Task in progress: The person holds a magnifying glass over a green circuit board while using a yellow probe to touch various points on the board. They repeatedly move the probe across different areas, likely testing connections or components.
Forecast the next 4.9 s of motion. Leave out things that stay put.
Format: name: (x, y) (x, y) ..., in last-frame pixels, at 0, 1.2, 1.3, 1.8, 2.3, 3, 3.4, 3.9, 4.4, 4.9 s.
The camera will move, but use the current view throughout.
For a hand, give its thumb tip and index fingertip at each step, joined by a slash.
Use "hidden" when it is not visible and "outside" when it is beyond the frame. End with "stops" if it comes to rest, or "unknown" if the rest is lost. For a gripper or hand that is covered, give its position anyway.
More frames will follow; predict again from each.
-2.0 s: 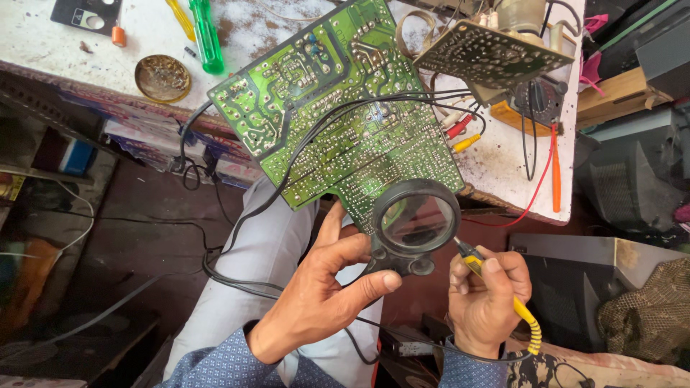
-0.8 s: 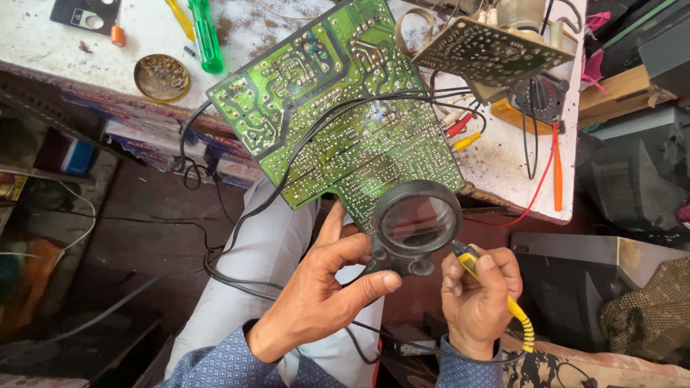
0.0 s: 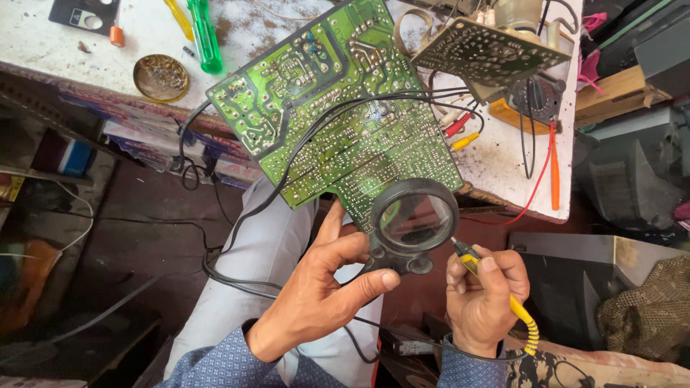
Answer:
black magnifying glass: (408, 233) (408, 232) (408, 233) (410, 234) (407, 233) (409, 234) (411, 233) (393, 228) (370, 224) (377, 233)
yellow-handled soldering iron probe: (473, 265) (474, 265) (473, 265) (475, 264) (474, 263) (471, 263) (484, 266) (507, 241) (571, 351) (494, 369)
left hand: (392, 284)/(399, 254) (393, 284)/(400, 255) (394, 285)/(399, 255) (394, 287)/(398, 258) (391, 282)/(396, 252) (391, 283)/(392, 254) (395, 282)/(401, 254) (391, 272)/(396, 243) (370, 261)/(375, 239) (373, 267)/(378, 250)
right hand: (491, 261)/(479, 259) (491, 262)/(480, 262) (490, 261)/(478, 258) (490, 258)/(480, 257) (489, 257)/(479, 255) (486, 257)/(476, 257) (502, 264)/(496, 266) (534, 253)/(521, 255) (583, 362)/(572, 355) (520, 374)/(510, 373)

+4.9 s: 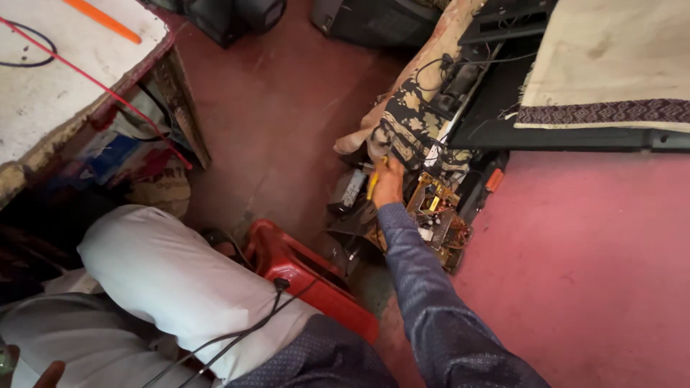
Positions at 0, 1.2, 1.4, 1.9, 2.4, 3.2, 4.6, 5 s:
black magnifying glass: (5, 361) outside outside (115, 333) (53, 354) (12, 387) outside outside
yellow-handled soldering iron probe: (377, 172) (280, 177) (259, 177) (244, 160) (278, 170) (300, 179) outside (194, 156)
left hand: (71, 372)/(51, 354) outside outside (161, 368)/(149, 370) (124, 385)/(109, 373) outside outside outside
right hand: (393, 152)/(388, 160) (294, 156)/(279, 176) (273, 153)/(243, 172) (258, 140)/(253, 161) (294, 166)/(282, 165) (313, 167)/(314, 187) outside (205, 140)/(184, 156)

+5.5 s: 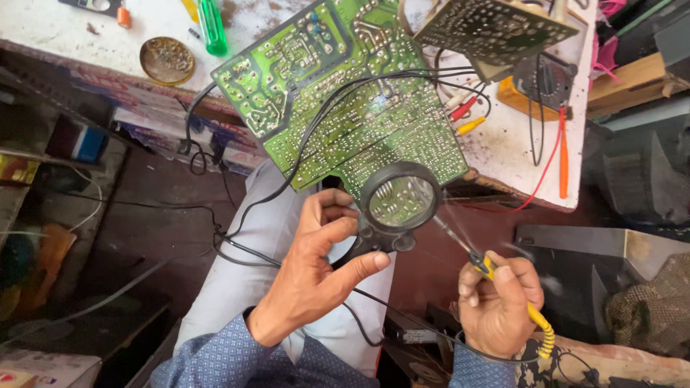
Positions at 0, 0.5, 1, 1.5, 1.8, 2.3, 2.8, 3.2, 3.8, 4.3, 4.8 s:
black magnifying glass: (392, 213) (385, 223) (382, 225) (380, 225) (379, 225) (379, 229) stops
yellow-handled soldering iron probe: (485, 267) (451, 267) (443, 260) (442, 260) (443, 263) (445, 267) (438, 271) (445, 269) (439, 262) stops
left hand: (385, 264)/(376, 231) (379, 273)/(374, 235) (375, 273)/(371, 237) (371, 274)/(369, 235) (370, 274)/(370, 235) (369, 279)/(369, 241) (369, 284)/(368, 246) (368, 281)/(370, 242) stops
right hand: (508, 273)/(491, 268) (470, 272)/(458, 264) (458, 261)/(447, 255) (458, 259)/(446, 254) (463, 257)/(446, 254) (461, 258)/(443, 259) (452, 260)/(443, 273) (464, 271)/(451, 263) (455, 258)/(442, 252) stops

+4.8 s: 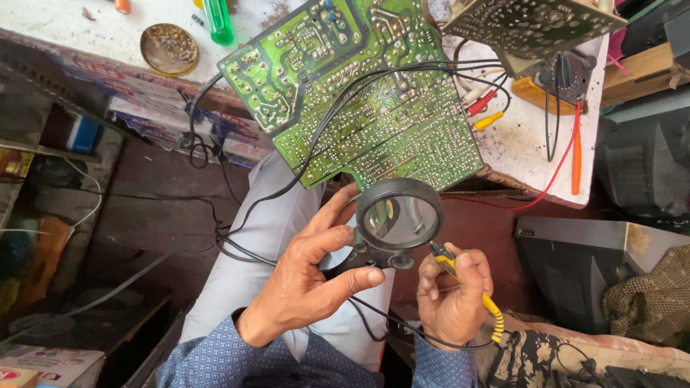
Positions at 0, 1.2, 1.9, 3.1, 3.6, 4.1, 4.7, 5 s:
black magnifying glass: (389, 232) (387, 233) (357, 236) (359, 263) (352, 220) (381, 227) (401, 239) (404, 239)
yellow-handled soldering iron probe: (448, 263) (475, 274) (526, 350) (472, 307) (521, 338) (498, 289) (471, 272) (469, 266)
left hand: (379, 281)/(381, 239) (376, 282)/(377, 243) (391, 264)/(388, 239) (382, 262)/(378, 223) (366, 267)/(361, 230) (377, 275)/(374, 242) (392, 289)/(387, 249) (395, 290)/(393, 249)
right hand: (467, 258)/(453, 254) (501, 269)/(480, 262) (536, 338)/(533, 333) (490, 297)/(485, 302) (533, 342)/(527, 345) (519, 296)/(504, 282) (491, 272)/(475, 262) (486, 264)/(472, 254)

